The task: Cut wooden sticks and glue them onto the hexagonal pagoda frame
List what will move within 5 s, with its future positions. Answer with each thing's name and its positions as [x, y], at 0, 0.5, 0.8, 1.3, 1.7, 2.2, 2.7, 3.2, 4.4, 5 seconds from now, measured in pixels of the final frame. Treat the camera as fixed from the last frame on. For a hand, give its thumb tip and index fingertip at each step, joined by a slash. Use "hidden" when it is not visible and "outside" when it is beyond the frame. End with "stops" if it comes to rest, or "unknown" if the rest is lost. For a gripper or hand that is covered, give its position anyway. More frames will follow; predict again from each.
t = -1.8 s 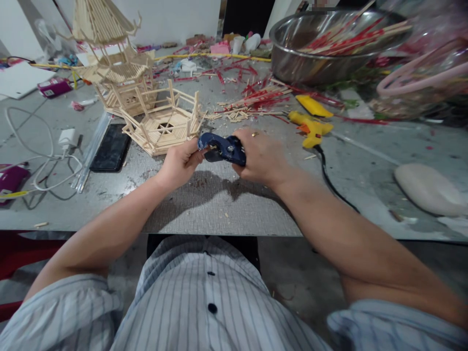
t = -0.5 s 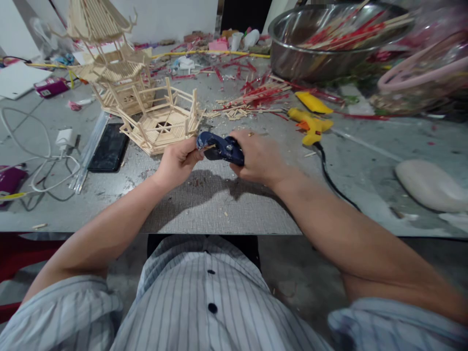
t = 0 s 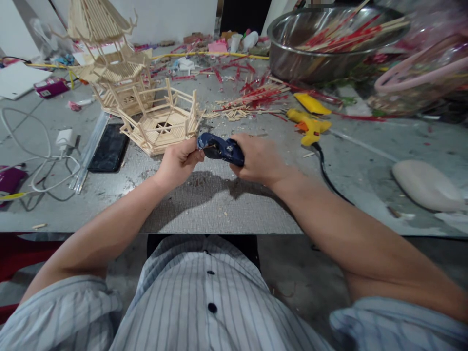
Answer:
dark blue cutting pliers: [223, 148] [222, 147] [222, 144] [239, 126] [232, 137] [235, 129] stops
short wooden stick: [203, 149] [201, 149] [202, 146] [207, 146] [210, 153] [187, 139] [172, 117] [166, 124] [166, 123] [176, 119]
left hand: [207, 151]/[200, 161] [207, 149]/[200, 161] [209, 148]/[205, 157] [203, 153]/[206, 156] [206, 154]/[207, 155] [187, 145]/[186, 136] [152, 136]/[149, 118] [154, 132]/[153, 121] [150, 127]/[157, 126] [167, 124]/[177, 121]
right hand: [230, 161]/[224, 145] [230, 161]/[224, 146] [229, 158]/[227, 144] [230, 143]/[250, 122] [226, 144]/[231, 134] [190, 140]/[186, 146] [176, 122]/[175, 125] [172, 123]/[174, 127] [175, 124]/[173, 125] [176, 127]/[175, 120]

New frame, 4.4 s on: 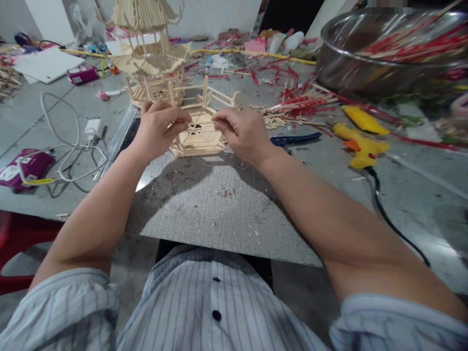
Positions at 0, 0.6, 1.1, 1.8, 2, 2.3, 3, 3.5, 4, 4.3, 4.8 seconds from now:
short wooden stick: [202, 122] [213, 118] [217, 121] [217, 121] [217, 122] [217, 121] [216, 121] [217, 120] [219, 120] [218, 122] [222, 123]
left hand: [185, 124]/[191, 124] [203, 122]/[213, 121] [203, 123]/[213, 127] [206, 123]/[211, 131] [205, 124]/[210, 131] [207, 124]/[209, 132] [207, 124]/[213, 128] [199, 126]/[218, 133] [207, 125]/[217, 130] [208, 124]/[216, 128] [165, 115]/[180, 107]
right hand: [212, 124]/[207, 124] [212, 127]/[210, 119] [217, 129]/[217, 129] [217, 128]/[215, 128] [216, 128]/[215, 127] [217, 127]/[216, 128] [217, 127]/[214, 126] [218, 126]/[215, 125] [217, 127]/[215, 125] [217, 131]/[215, 124] [224, 129]/[221, 125]

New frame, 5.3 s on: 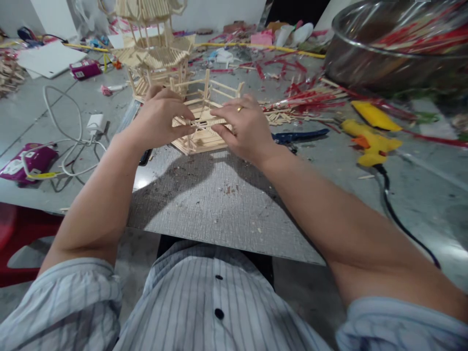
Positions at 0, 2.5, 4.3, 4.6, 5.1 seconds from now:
yellow hot glue gun: [373, 142] [373, 142] hidden [415, 76] [316, 132]
hexagonal wooden stick frame: [200, 122] [211, 127] stops
left hand: [193, 130]/[191, 122] [193, 108]/[176, 127] [201, 138]/[197, 139] [201, 138]/[200, 138] [203, 137]/[201, 138]
right hand: [210, 128]/[205, 120] [259, 113]/[255, 100] unknown

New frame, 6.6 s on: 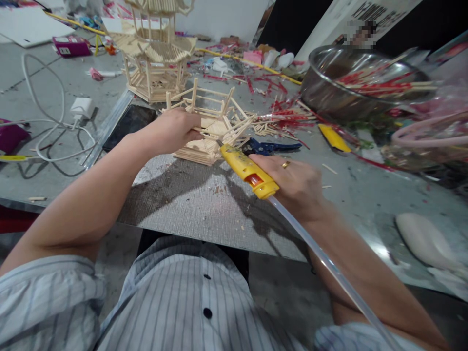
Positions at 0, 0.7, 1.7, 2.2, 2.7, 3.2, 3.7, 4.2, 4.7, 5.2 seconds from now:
yellow hot glue gun: [249, 172] [248, 171] [248, 170] [250, 171] [252, 170] [359, 117] [335, 119] [333, 121] [331, 120] [326, 123]
hexagonal wooden stick frame: [206, 129] [206, 127] [206, 127] [207, 127] [207, 127] [208, 127] [208, 127] [203, 125] [197, 126] [187, 131]
left hand: [198, 134]/[194, 138] [198, 135]/[193, 138] [197, 135]/[193, 139] [198, 134]/[193, 138] [199, 135]/[194, 137] [204, 97]/[196, 107] [247, 194]/[238, 192] [246, 172]/[245, 155] [226, 172]/[219, 166] [198, 175]/[190, 177]
right hand: [253, 174]/[247, 158] [253, 175]/[246, 160] [252, 174]/[246, 159] [252, 178]/[246, 158] [254, 176]/[249, 159] [322, 134]/[322, 127] [330, 125]/[311, 126] [317, 127]/[309, 127] [317, 129]/[302, 129] [312, 132]/[296, 131]

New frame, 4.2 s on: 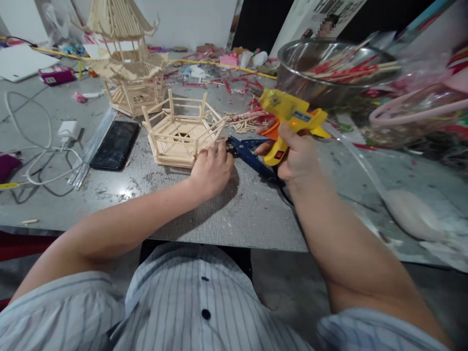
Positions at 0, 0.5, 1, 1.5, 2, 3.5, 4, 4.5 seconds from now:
yellow hot glue gun: [291, 117] [289, 117] [284, 120] [283, 120] [283, 121] [193, 114] [176, 121] [182, 121]
hexagonal wooden stick frame: [182, 134] [176, 136] [166, 142] [166, 141] [166, 141] hidden [169, 147] [169, 147]
left hand: [229, 172]/[226, 156] [208, 175]/[203, 170] [180, 182]/[175, 184] [196, 150]/[196, 143] [198, 147]/[196, 148] unknown
right hand: [277, 125]/[275, 124] [276, 127]/[269, 127] [272, 130]/[264, 130] [270, 132]/[264, 129] [271, 132]/[264, 129] [186, 133]/[208, 146] [173, 143]/[192, 138] [185, 134]/[195, 122]

